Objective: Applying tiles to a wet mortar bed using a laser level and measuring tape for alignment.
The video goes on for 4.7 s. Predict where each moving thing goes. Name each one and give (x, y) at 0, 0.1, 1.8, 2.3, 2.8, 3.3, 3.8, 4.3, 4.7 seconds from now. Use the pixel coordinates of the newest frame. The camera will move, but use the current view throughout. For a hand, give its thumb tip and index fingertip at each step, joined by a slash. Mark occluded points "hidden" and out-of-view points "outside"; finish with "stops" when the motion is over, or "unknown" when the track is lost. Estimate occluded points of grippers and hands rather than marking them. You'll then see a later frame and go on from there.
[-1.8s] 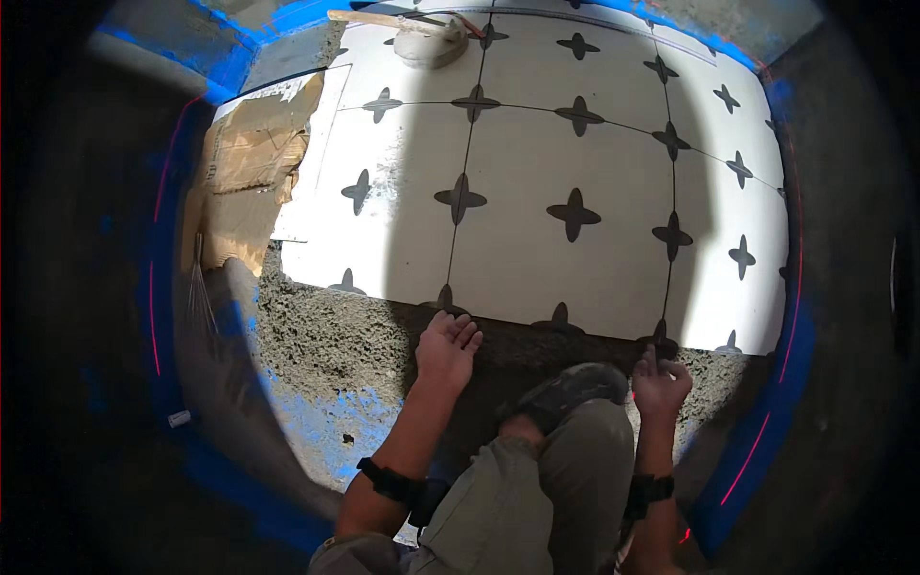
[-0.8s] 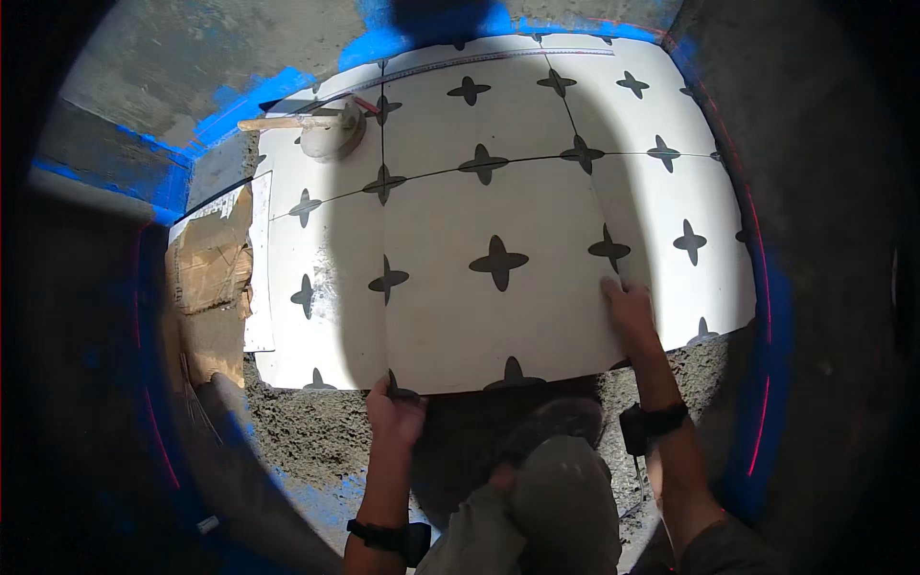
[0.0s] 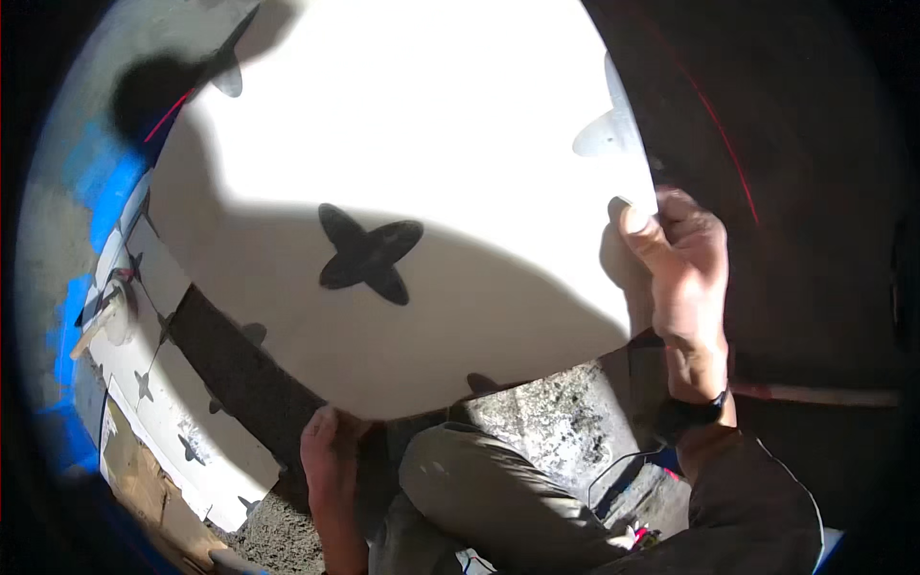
white square tile with dark cross pattern: (395, 223) (445, 210) hidden (647, 294) stops
metal fan rake head: outside outside outside outside (238, 470) (288, 303) (271, 300) (285, 305) (272, 297)
left hand: (323, 415)/(338, 408) (330, 407)/(346, 403) outside outside outside/(228, 574) (224, 441)/(206, 413) (258, 435)/(212, 392) stops
right hand: (620, 206)/(615, 213) (700, 220)/(692, 216) unknown

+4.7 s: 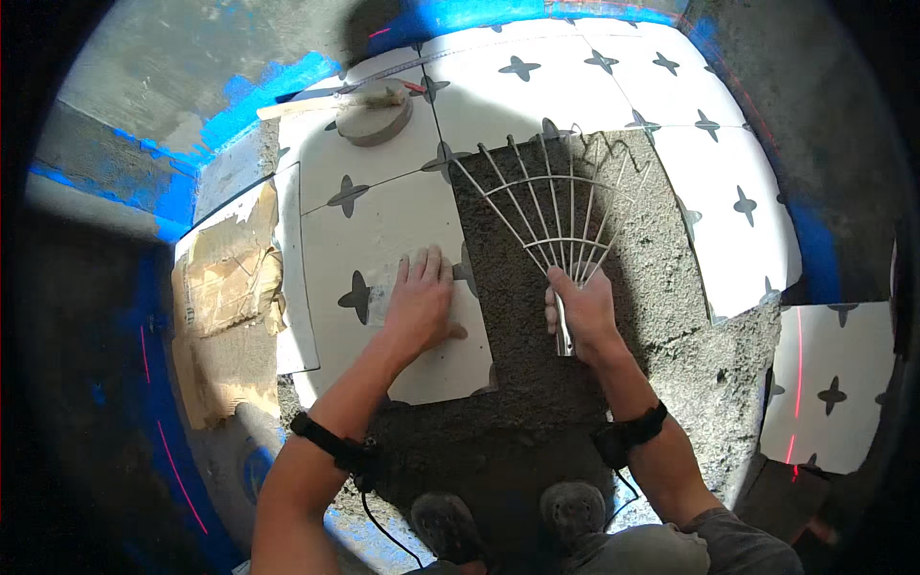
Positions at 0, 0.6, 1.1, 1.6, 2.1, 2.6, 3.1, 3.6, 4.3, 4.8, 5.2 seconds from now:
metal fan rake head: (555, 220) (568, 265) (598, 311) (595, 291) (606, 376) (564, 218) (603, 330) (620, 409) (552, 224) (541, 231) (582, 274)
left hand: (458, 334)/(442, 260) (457, 335)/(442, 259) (455, 331)/(441, 255) (456, 327)/(442, 253) (454, 327)/(441, 252) (453, 330)/(440, 254) (448, 323)/(438, 255) (497, 304)/(474, 265) (536, 280)/(549, 218) (542, 251)/(550, 209) (573, 279)/(595, 246)
right hand: (550, 269)/(562, 272) (566, 327)/(580, 325) (604, 374)/(616, 374) (610, 365)/(625, 365) (619, 451)/(635, 433) (576, 292)/(592, 295) (621, 405)/(637, 399) (647, 470)/(654, 465) (634, 300)/(650, 241) (636, 288)/(641, 237) (654, 347)/(677, 288)

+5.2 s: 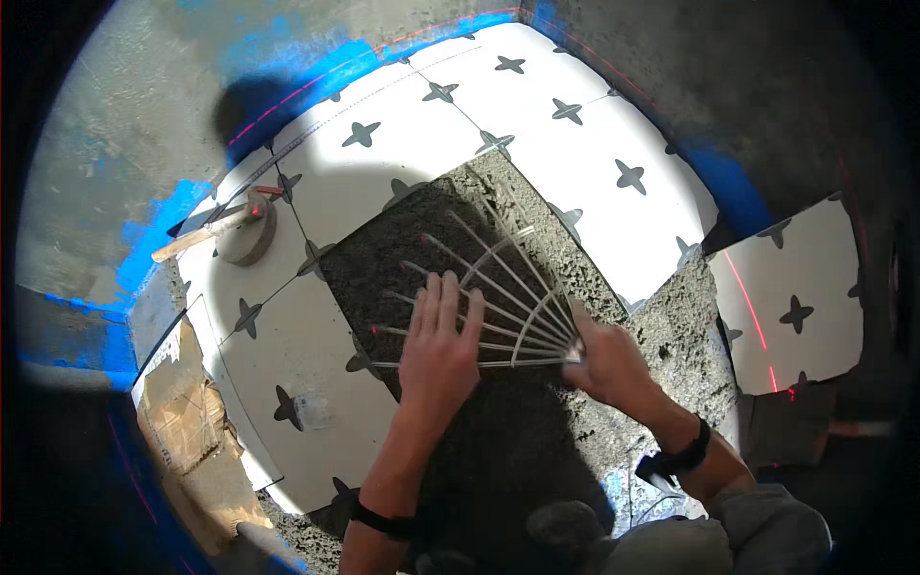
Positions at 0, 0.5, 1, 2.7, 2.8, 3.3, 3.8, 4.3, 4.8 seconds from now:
metal fan rake head: (496, 302) (511, 287) (543, 344) (486, 266) (480, 264) (473, 263) (441, 282) (427, 289) (432, 293)
left hand: (461, 334)/(469, 296) (475, 310)/(490, 275) (505, 369)/(526, 336) (465, 399)/(458, 362) (445, 395)/(429, 361) (375, 368)/(349, 350) (353, 307)/(328, 294) (342, 289)/(321, 266) (344, 293)/(322, 266)
right hand: (570, 365)/(574, 298) (569, 349)/(577, 291) (588, 412)/(603, 353) (539, 363)/(557, 343) (529, 351)/(546, 333) (472, 325)/(486, 327) (443, 350)/(461, 350) (435, 360)/(450, 361) (442, 363)/(457, 363)

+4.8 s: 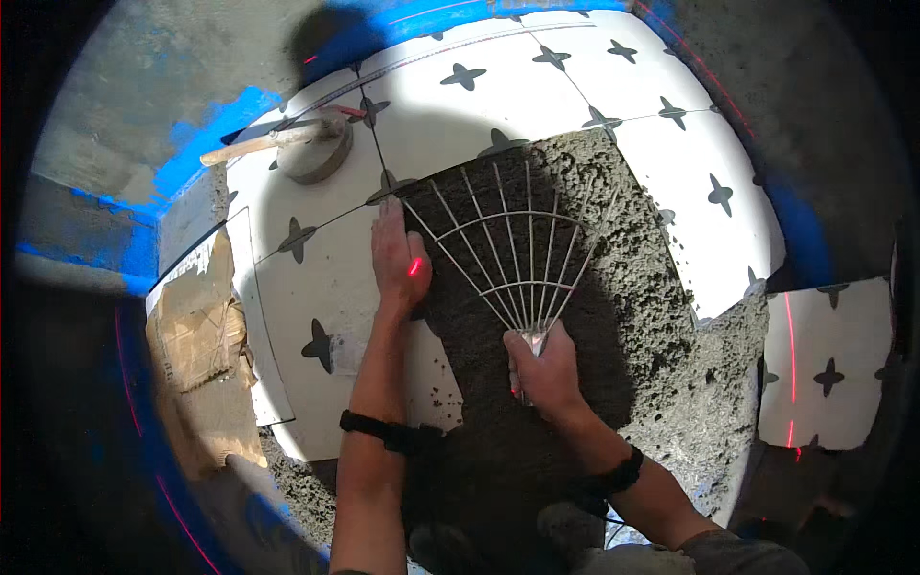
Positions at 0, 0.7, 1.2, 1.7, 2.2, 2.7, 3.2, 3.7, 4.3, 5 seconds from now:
metal fan rake head: (515, 256) (558, 263) (569, 239) (630, 235) (617, 240) (624, 237) (595, 323) (626, 461) (596, 364) (587, 367)
left hand: (412, 234)/(393, 200) (400, 253)/(393, 221) (403, 249)/(392, 224) (403, 251)/(391, 224) (404, 250)/(393, 224) (404, 249)/(393, 223) (415, 262)/(405, 235) (486, 394)/(478, 357) (440, 378)/(437, 357) (438, 430)/(430, 428)
right hand: (509, 332)/(522, 335) (648, 270)/(646, 260) (656, 229)/(644, 211) (704, 249)/(704, 228) (691, 271)/(701, 258) (680, 277)/(699, 268) (632, 388)/(654, 379) (656, 517)/(669, 514) (610, 429)/(620, 429) (613, 440)/(621, 436)

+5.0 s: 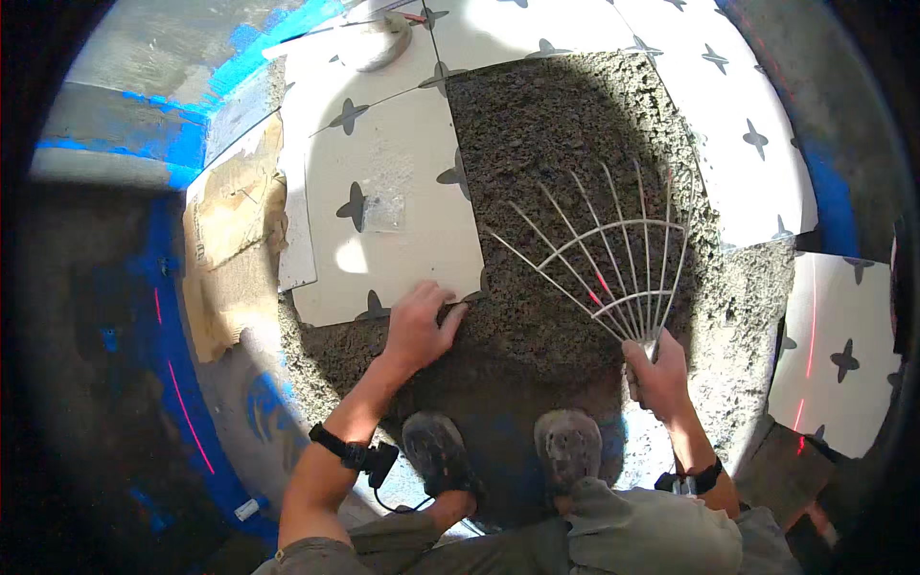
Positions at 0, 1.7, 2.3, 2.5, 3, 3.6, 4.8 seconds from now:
metal fan rake head: (609, 264) (630, 377) (632, 376) (646, 428) (631, 217) (627, 311) (618, 148)
left hand: (454, 303)/(446, 299) (458, 244)/(457, 214) (443, 248)/(437, 221) (434, 248)/(427, 221) (433, 241)/(426, 216) (433, 243)/(425, 218) (440, 233)/(430, 209)
right hand: (626, 346)/(634, 348) (646, 438)/(640, 451) (650, 443)/(643, 457) (663, 484)/(653, 499) (646, 323)/(663, 312) (644, 413)/(663, 399) (692, 178)/(694, 199)

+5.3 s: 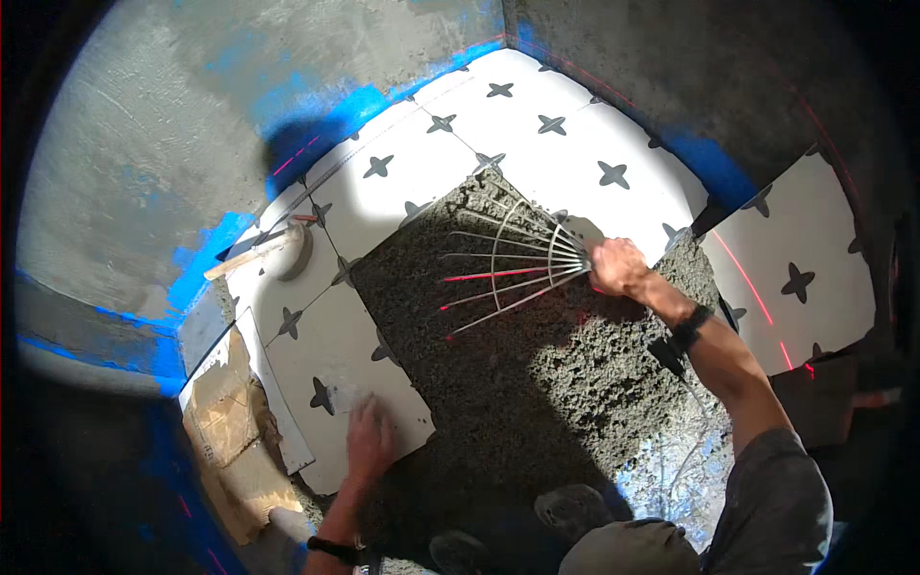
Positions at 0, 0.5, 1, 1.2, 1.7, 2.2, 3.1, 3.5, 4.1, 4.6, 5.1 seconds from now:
metal fan rake head: (519, 259) (500, 259) (464, 270) (478, 267) (545, 353) (577, 406) (489, 288) (463, 247) (443, 267) (545, 361) (567, 379)
left hand: (384, 423)/(375, 404) (323, 547)/(312, 535) (342, 539)/(332, 530) (346, 545)/(335, 534) (340, 539)/(331, 529) (344, 526)/(337, 517) (350, 526)/(343, 517) (355, 538)/(349, 530) (362, 536)/(356, 529) (410, 387)/(390, 363) (398, 349)/(382, 329)
right hand: (593, 255)/(603, 270) (588, 276)/(581, 277) (540, 299)/(546, 283) (552, 303)/(558, 290) (596, 399)/(616, 381) (610, 464)/(641, 450) (541, 349)/(566, 335) (481, 303)/(504, 304) (486, 324)/(501, 326) (590, 419)/(602, 410) (585, 451)/(595, 439)

